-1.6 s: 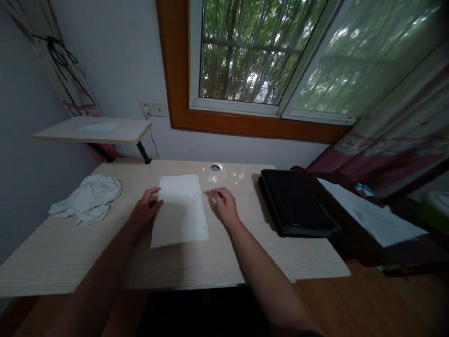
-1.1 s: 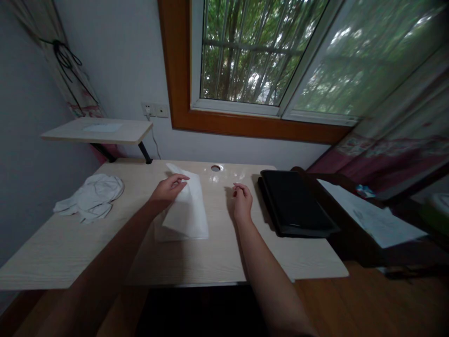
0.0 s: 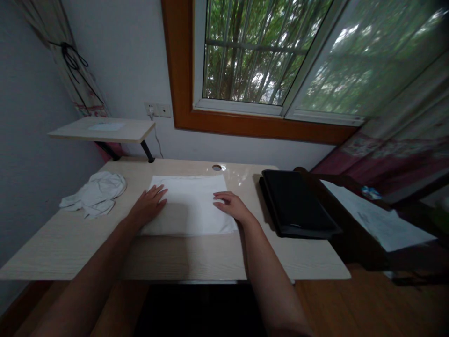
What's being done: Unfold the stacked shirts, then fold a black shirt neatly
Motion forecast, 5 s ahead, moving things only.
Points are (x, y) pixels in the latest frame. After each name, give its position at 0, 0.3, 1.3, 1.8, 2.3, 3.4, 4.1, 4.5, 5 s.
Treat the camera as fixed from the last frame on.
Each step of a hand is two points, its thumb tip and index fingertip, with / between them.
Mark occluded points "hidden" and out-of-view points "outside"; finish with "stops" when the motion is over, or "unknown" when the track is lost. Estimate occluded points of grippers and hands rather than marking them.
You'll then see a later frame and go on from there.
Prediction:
white shirt: (189, 206) (184, 204) (181, 201) (183, 201) (183, 201) (182, 200) (182, 201) (185, 199) (182, 194)
left hand: (164, 201)/(167, 191) (155, 197)/(152, 184) (187, 215)/(201, 200) (195, 225)/(208, 210) (178, 216)/(183, 208) (179, 202)/(180, 193) (190, 199)/(186, 201) unknown
right hand: (215, 204)/(213, 200) (210, 209)/(207, 199) (211, 201)/(208, 189) (213, 202)/(206, 198) (217, 197)/(211, 193) (207, 202)/(210, 196) (209, 206)/(200, 196) (217, 197)/(213, 195) (241, 195)/(238, 194)

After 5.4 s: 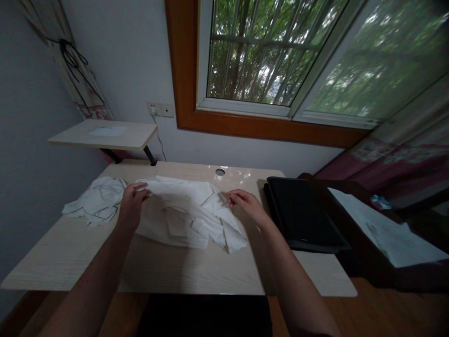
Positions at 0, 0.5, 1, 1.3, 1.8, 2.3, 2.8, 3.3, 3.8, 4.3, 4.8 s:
white shirt: (189, 213) (185, 210) (202, 211) (201, 216) (200, 216) (201, 211) (202, 210) (202, 209) (192, 223) (190, 228) (191, 228)
left hand: (146, 190)/(142, 186) (201, 229)/(202, 218) (191, 207)/(193, 203) (192, 203)/(193, 198) (196, 255)/(202, 237) (162, 226)/(162, 227) (195, 238)/(200, 231) (187, 234)/(194, 231) (125, 193)/(126, 189) (149, 196)/(155, 195) (186, 221)/(187, 217)
right hand: (232, 195)/(227, 197) (200, 202)/(194, 198) (223, 203)/(222, 203) (215, 231)/(219, 231) (221, 205)/(222, 206) (269, 182)/(266, 181) (235, 199)/(234, 198) (226, 218)/(224, 218) (277, 180)/(276, 181) (237, 196)/(234, 192) (209, 216)/(208, 215)

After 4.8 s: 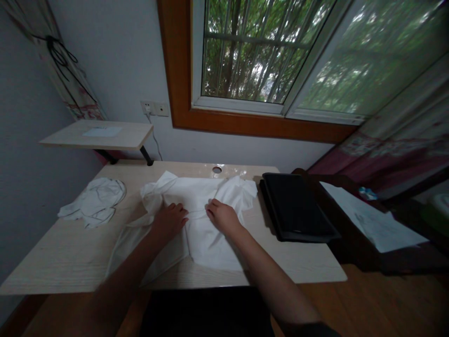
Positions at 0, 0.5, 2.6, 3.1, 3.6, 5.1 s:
white shirt: (191, 225) (195, 224) hidden (73, 197) (99, 207) hidden
left hand: (185, 219)/(186, 215) (178, 198)/(182, 193) unknown
right hand: (208, 213)/(207, 212) (201, 215)/(204, 199) (205, 197)/(194, 193) (208, 197)/(197, 196) (204, 203)/(195, 203) (206, 207)/(200, 205)

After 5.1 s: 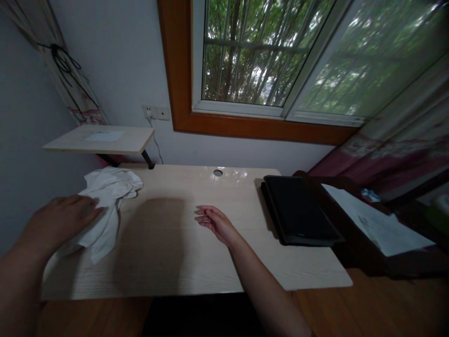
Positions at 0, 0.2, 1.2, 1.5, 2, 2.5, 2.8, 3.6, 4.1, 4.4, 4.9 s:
black shirt with striped print: (297, 207) (297, 207) (297, 207) (297, 207) (297, 207) (297, 207) (297, 207) (297, 207) (297, 207) (297, 206) (248, 193)
right hand: (208, 211)/(202, 208) (208, 212)/(202, 209) (208, 212)/(202, 210) (208, 213)/(202, 211) (248, 210)/(243, 208) (269, 212)/(270, 198) (272, 213)/(275, 201) (276, 211)/(277, 201) (279, 210)/(278, 200) (279, 205)/(281, 198) (255, 192)/(247, 186)

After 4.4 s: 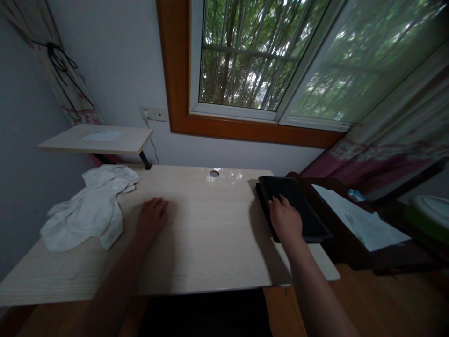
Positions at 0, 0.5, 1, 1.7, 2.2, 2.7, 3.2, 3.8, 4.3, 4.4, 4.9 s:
black shirt with striped print: (290, 204) (245, 192) (201, 212) (183, 209) (179, 208) (178, 207) (187, 209) stops
left hand: (165, 211)/(167, 203) (164, 211)/(167, 203) (153, 206)/(156, 199) (163, 206)/(164, 198) (159, 205)/(157, 194) (155, 203)/(154, 195) (159, 205)/(158, 197) (162, 207)/(162, 198) (163, 207)/(162, 197) (164, 208)/(163, 197) (162, 206)/(164, 204)
right hand: (273, 204)/(274, 197) (251, 191)/(244, 186) (218, 202)/(217, 196) (197, 221)/(197, 205) (167, 243)/(168, 218) (174, 219)/(171, 217) unknown

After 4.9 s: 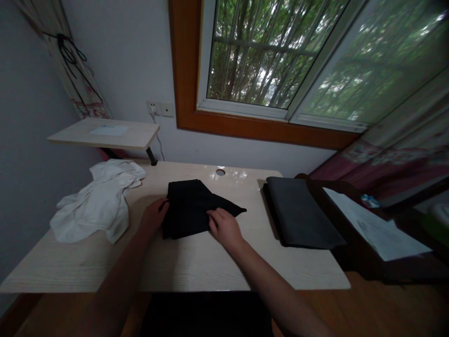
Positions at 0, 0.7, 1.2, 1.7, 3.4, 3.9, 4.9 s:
black shirt with striped print: (194, 208) (192, 207) (204, 203) (208, 203) (198, 199) (198, 194) (205, 219)
left hand: (168, 203)/(170, 200) (176, 212)/(180, 208) (182, 220)/(185, 203) (184, 218)/(189, 212) (130, 200)/(128, 197) (167, 204)/(158, 188) (181, 221)/(175, 230)
right hand: (212, 218)/(207, 212) (192, 215)/(186, 208) (235, 184)/(235, 177) (224, 206)/(212, 198) (226, 200)/(225, 202) (226, 188)/(224, 181) (204, 210)/(198, 205)

